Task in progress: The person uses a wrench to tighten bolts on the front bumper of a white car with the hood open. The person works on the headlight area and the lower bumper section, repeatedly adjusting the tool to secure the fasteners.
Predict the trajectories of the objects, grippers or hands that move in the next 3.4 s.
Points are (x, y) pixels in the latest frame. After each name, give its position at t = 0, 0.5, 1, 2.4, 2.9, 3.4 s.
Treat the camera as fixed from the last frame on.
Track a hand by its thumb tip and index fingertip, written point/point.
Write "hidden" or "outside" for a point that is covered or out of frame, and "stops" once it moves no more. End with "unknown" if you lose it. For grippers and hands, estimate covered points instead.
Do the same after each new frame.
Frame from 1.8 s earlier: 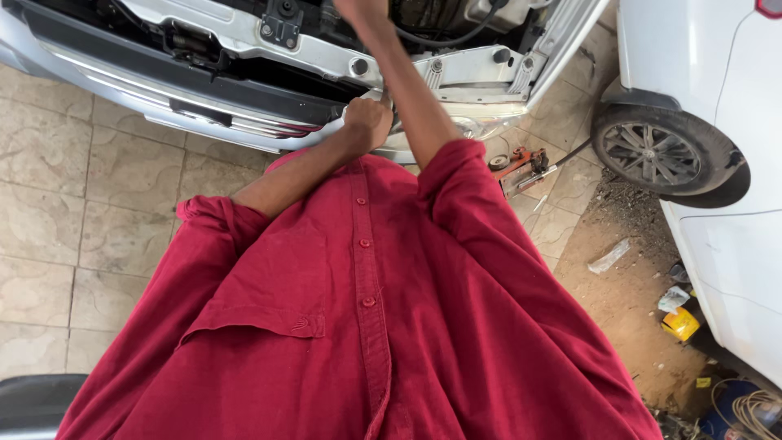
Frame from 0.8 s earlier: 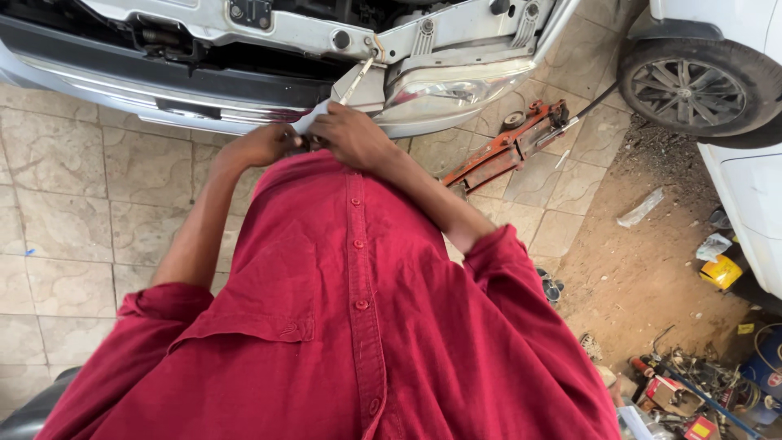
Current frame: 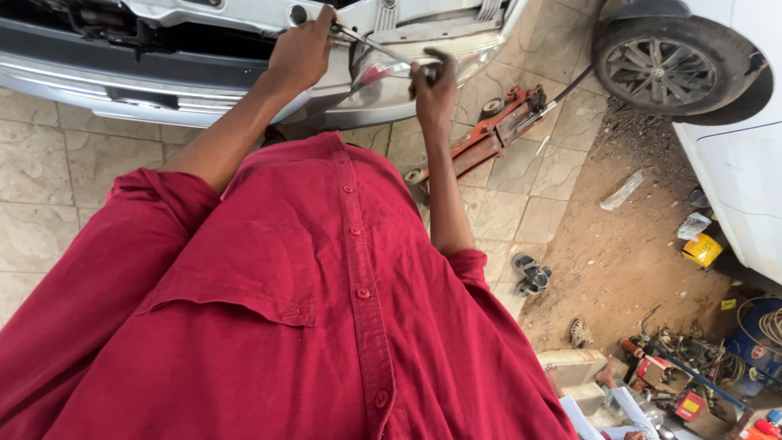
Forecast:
silver socket wrench: (381, 50) outside outside (348, 83) (355, 80) (338, 25)
left hand: (330, 44)/(326, 12) (313, 49)/(304, 18) (195, 67)/(198, 56) (351, 68)/(361, 76) (348, 59)/(351, 61) (331, 24)/(341, 26)
right hand: (415, 65)/(425, 54) outside outside (347, 134)/(355, 115) (382, 99)/(381, 65) unknown

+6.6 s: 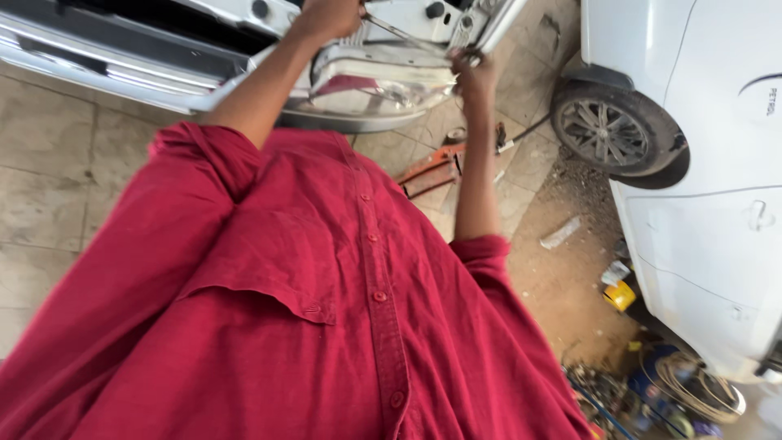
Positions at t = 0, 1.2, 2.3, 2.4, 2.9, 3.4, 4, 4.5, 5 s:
silver socket wrench: (413, 39) (286, 37) (374, 86) (381, 84) (423, 32) outside outside outside (424, 33)
left hand: (363, 14)/(360, 7) (264, 26)/(263, 16) (386, 35)/(385, 2) (389, 35)/(384, 3) (383, 50)/(387, 16) (383, 59)/(380, 17) (379, 50)/(381, 11) (387, 48)/(371, 19) (376, 47)/(369, 28)
right hand: (453, 54)/(457, 51) (285, 106)/(296, 100) (379, 109)/(371, 121) (393, 104)/(390, 115) (456, 19)/(463, 24) outside outside outside (472, 24)/(483, 16)

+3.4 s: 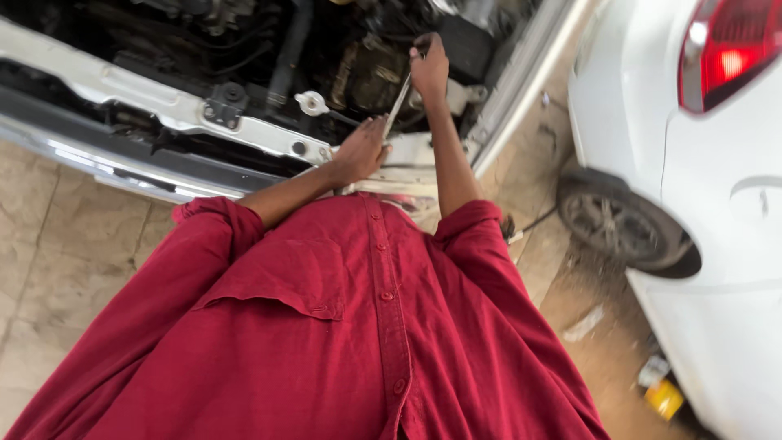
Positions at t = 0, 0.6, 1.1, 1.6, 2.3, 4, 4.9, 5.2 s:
silver socket wrench: (398, 101) (403, 103) (397, 98) (419, 128) (422, 150) (419, 152) (432, 161) (430, 168)
left hand: (388, 149)/(385, 119) (385, 142)/(385, 115) (390, 140)/(377, 121) (382, 140)/(376, 127) (389, 134)/(389, 120) (412, 116)/(411, 114) (421, 117)/(433, 108) (422, 128)/(437, 117)
right hand: (415, 50)/(421, 43) (424, 53)/(425, 51) (411, 48)/(415, 39) (456, 119)/(465, 113) (460, 167)/(460, 163) (422, 178)/(418, 189) (440, 186)/(437, 190) (440, 191)/(443, 199)

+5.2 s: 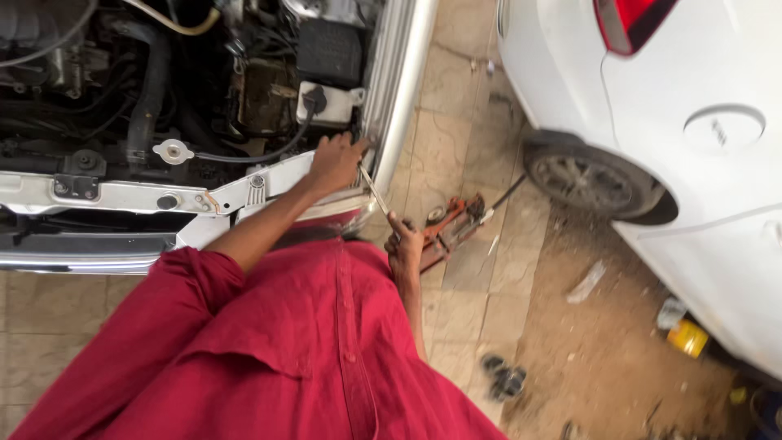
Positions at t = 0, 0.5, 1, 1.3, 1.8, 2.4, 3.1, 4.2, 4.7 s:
silver socket wrench: (376, 196) (385, 205) (389, 210) (390, 207) (377, 189) (400, 158) (275, 123) (386, 221) (367, 206)
left hand: (356, 159)/(368, 144) (369, 161)/(367, 151) (378, 180)/(371, 159) (376, 191)/(378, 168) (368, 161)/(374, 162) (355, 153)/(360, 141) (342, 173)/(340, 144) (385, 191)/(396, 213) (368, 161)/(370, 177)
right hand: (393, 216)/(399, 222) (400, 216)/(404, 226) (401, 213)/(402, 218) (403, 212)/(403, 216) (383, 202)/(374, 206) (433, 159)/(432, 158) (250, 119)/(242, 111) (364, 260)/(355, 252) (369, 243)/(358, 243)

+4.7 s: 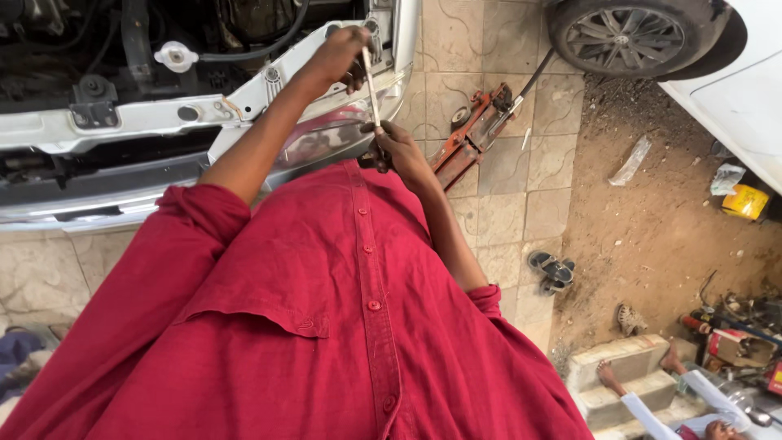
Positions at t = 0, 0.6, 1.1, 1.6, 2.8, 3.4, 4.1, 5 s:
silver socket wrench: (370, 88) (358, 90) (348, 81) (354, 81) outside outside (403, 63) (362, 77)
left hand: (363, 30)/(369, 53) (343, 43)/(353, 29) (340, 40)/(339, 18) (328, 39)/(334, 7) (305, 62)/(313, 31) (327, 57)/(326, 29) (340, 31)/(340, 39) (328, 40)/(329, 32)
right hand: (379, 129)/(366, 133) (369, 125)/(361, 132) (367, 124)/(355, 123) (382, 106)/(376, 105) outside outside (453, 66)/(453, 73) (392, 107)/(390, 100)

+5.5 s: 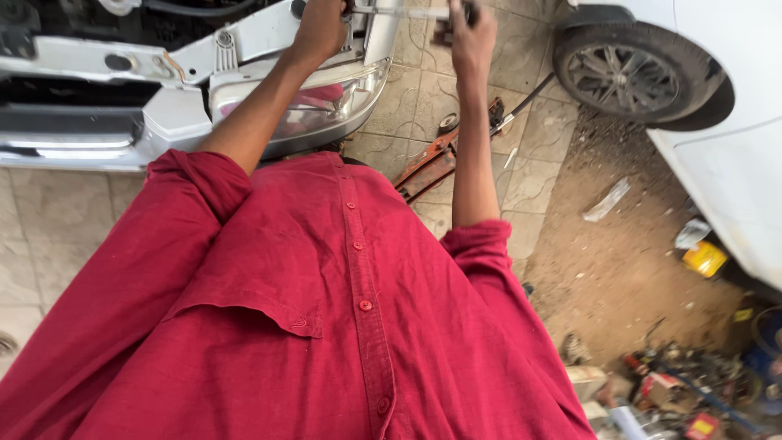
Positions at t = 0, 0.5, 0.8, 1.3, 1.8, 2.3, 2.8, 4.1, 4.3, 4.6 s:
silver socket wrench: (403, 12) outside outside (356, 64) (381, 93) (380, 89) (372, 104) (396, 89) (396, 91) (386, 90)
left hand: (340, 15)/(344, 8) (342, 18)/outside (350, 16)/(346, 0) outside (377, 44)/(374, 39) (375, 47)/(372, 35) (376, 55)/(376, 37) (383, 58)/(387, 45) stops

